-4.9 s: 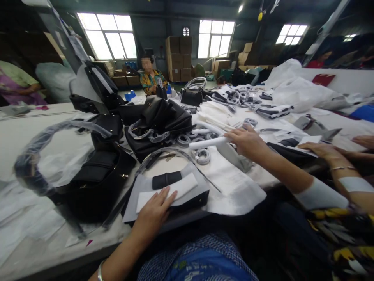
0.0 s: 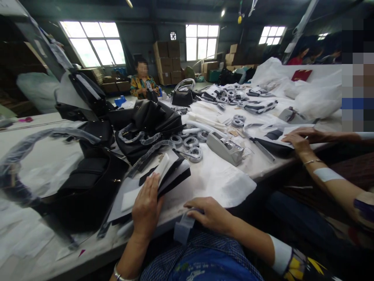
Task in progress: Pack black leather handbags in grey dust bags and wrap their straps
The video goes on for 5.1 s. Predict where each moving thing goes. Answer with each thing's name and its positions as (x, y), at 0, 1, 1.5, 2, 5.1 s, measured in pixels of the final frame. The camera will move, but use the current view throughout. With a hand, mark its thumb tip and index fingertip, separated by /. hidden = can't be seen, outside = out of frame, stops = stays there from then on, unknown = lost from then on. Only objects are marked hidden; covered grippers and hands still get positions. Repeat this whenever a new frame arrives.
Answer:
flat black handbag with white foam padding: (153, 181) (151, 178) (154, 185) (154, 192) (152, 193)
translucent white wrapping strip: (185, 223) (180, 204) (178, 214) (170, 160) (178, 189)
left hand: (158, 192)/(157, 174) (157, 189)/(154, 172) (162, 199)/(170, 184) (162, 208)/(172, 194) (164, 209)/(177, 197)
right hand: (187, 210)/(182, 205) (171, 204)/(169, 185) (184, 182)/(177, 181) (163, 164)/(165, 159) (171, 179)/(172, 180)

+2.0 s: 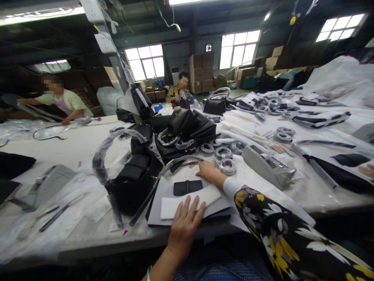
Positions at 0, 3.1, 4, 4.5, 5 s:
translucent white wrapping strip: (202, 168) (210, 200) (214, 219) (213, 217) (217, 241)
left hand: (194, 216)/(205, 204) (196, 217)/(211, 209) (205, 216)/(212, 209) stops
right hand: (194, 170)/(196, 166) (204, 188)/(204, 189) (221, 212)/(208, 199) (223, 241)/(211, 235) (228, 257)/(214, 253)

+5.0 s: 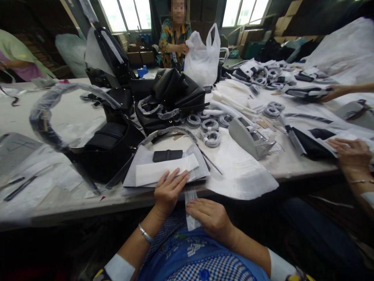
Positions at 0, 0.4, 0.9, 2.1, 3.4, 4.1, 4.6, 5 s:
translucent white wrapping strip: (192, 203) (188, 179) (190, 170) (189, 165) (190, 163) (188, 165) (191, 171) (191, 170)
piece of clear tape: hidden hidden hidden hidden (272, 149) (211, 166) (186, 165) (187, 164)
right hand: (198, 215)/(187, 212) (193, 175)/(185, 176) (186, 167)/(188, 163) (252, 130)/(257, 137) (273, 148)/(273, 152) (214, 166)/(212, 168) (187, 166)/(188, 163) (183, 164)/(186, 156)

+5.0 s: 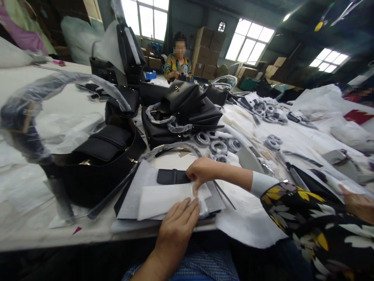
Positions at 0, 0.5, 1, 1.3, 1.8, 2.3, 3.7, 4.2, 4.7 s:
flat black handbag with white foam padding: (169, 192) (173, 191) (172, 191) (175, 191) (175, 195) (180, 191) (183, 190) (187, 194) (192, 197)
translucent white wrapping strip: (200, 199) (200, 195) (198, 195) (198, 195) (201, 195) (205, 185) (207, 190) (213, 192) (219, 194)
left hand: (194, 219)/(200, 206) (195, 220)/(201, 207) (192, 216)/(200, 206) (191, 215)/(201, 206) (188, 224)/(199, 213) (163, 206)/(176, 202) (165, 222)/(170, 204) unknown
right hand: (192, 191)/(194, 180) (188, 167)/(188, 164) (192, 186)/(185, 176) (191, 176)/(186, 173) (201, 218)/(193, 201) (215, 200)/(200, 194) unknown

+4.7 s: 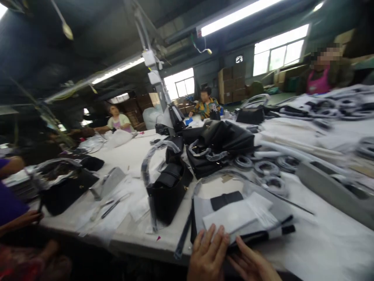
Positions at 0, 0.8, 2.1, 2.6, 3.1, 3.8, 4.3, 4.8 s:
flat black handbag with white foam padding: (235, 216) (236, 203) (229, 198) (221, 186) (216, 181) (234, 203) (236, 227) (241, 228)
translucent white wrapping strip: (263, 214) (259, 193) (255, 187) (233, 169) (227, 166) (262, 197) (276, 228) (276, 228)
translucent white wrapping strip: hidden hidden (247, 264) (237, 238) (239, 248) (240, 261) (225, 186) (211, 188)
left hand: (223, 254)/(228, 237) (217, 230)/(219, 212) (216, 226)/(214, 207) (207, 214)/(200, 195) (203, 210)/(195, 192) (222, 233)/(225, 218) (228, 257)/(241, 249) (232, 263)/(244, 256)

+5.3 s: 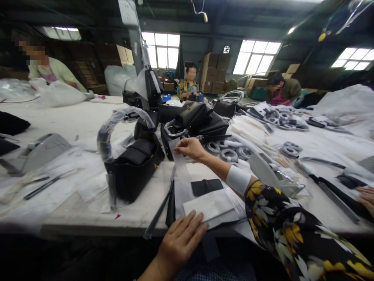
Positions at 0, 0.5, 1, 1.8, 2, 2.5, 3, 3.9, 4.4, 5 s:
flat black handbag with white foam padding: (207, 201) (212, 201) (212, 201) (208, 201) (208, 202) (213, 200) stops
translucent white wrapping strip: (181, 168) (192, 217) (200, 233) (192, 208) (193, 208) (195, 208) (208, 242) (207, 245) (203, 260) (203, 255)
left hand: (197, 234)/(208, 226) (197, 237)/(203, 228) (191, 230)/(195, 221) (192, 234)/(201, 224) stops
right hand: (174, 150)/(176, 151) (199, 227)/(188, 227) (208, 244)/(198, 243) (183, 192)/(184, 194) (188, 194)/(185, 191) (203, 228)/(200, 216) (225, 257)/(213, 250) (216, 244)/(207, 242) (210, 268)/(198, 261) (206, 252)/(198, 251)

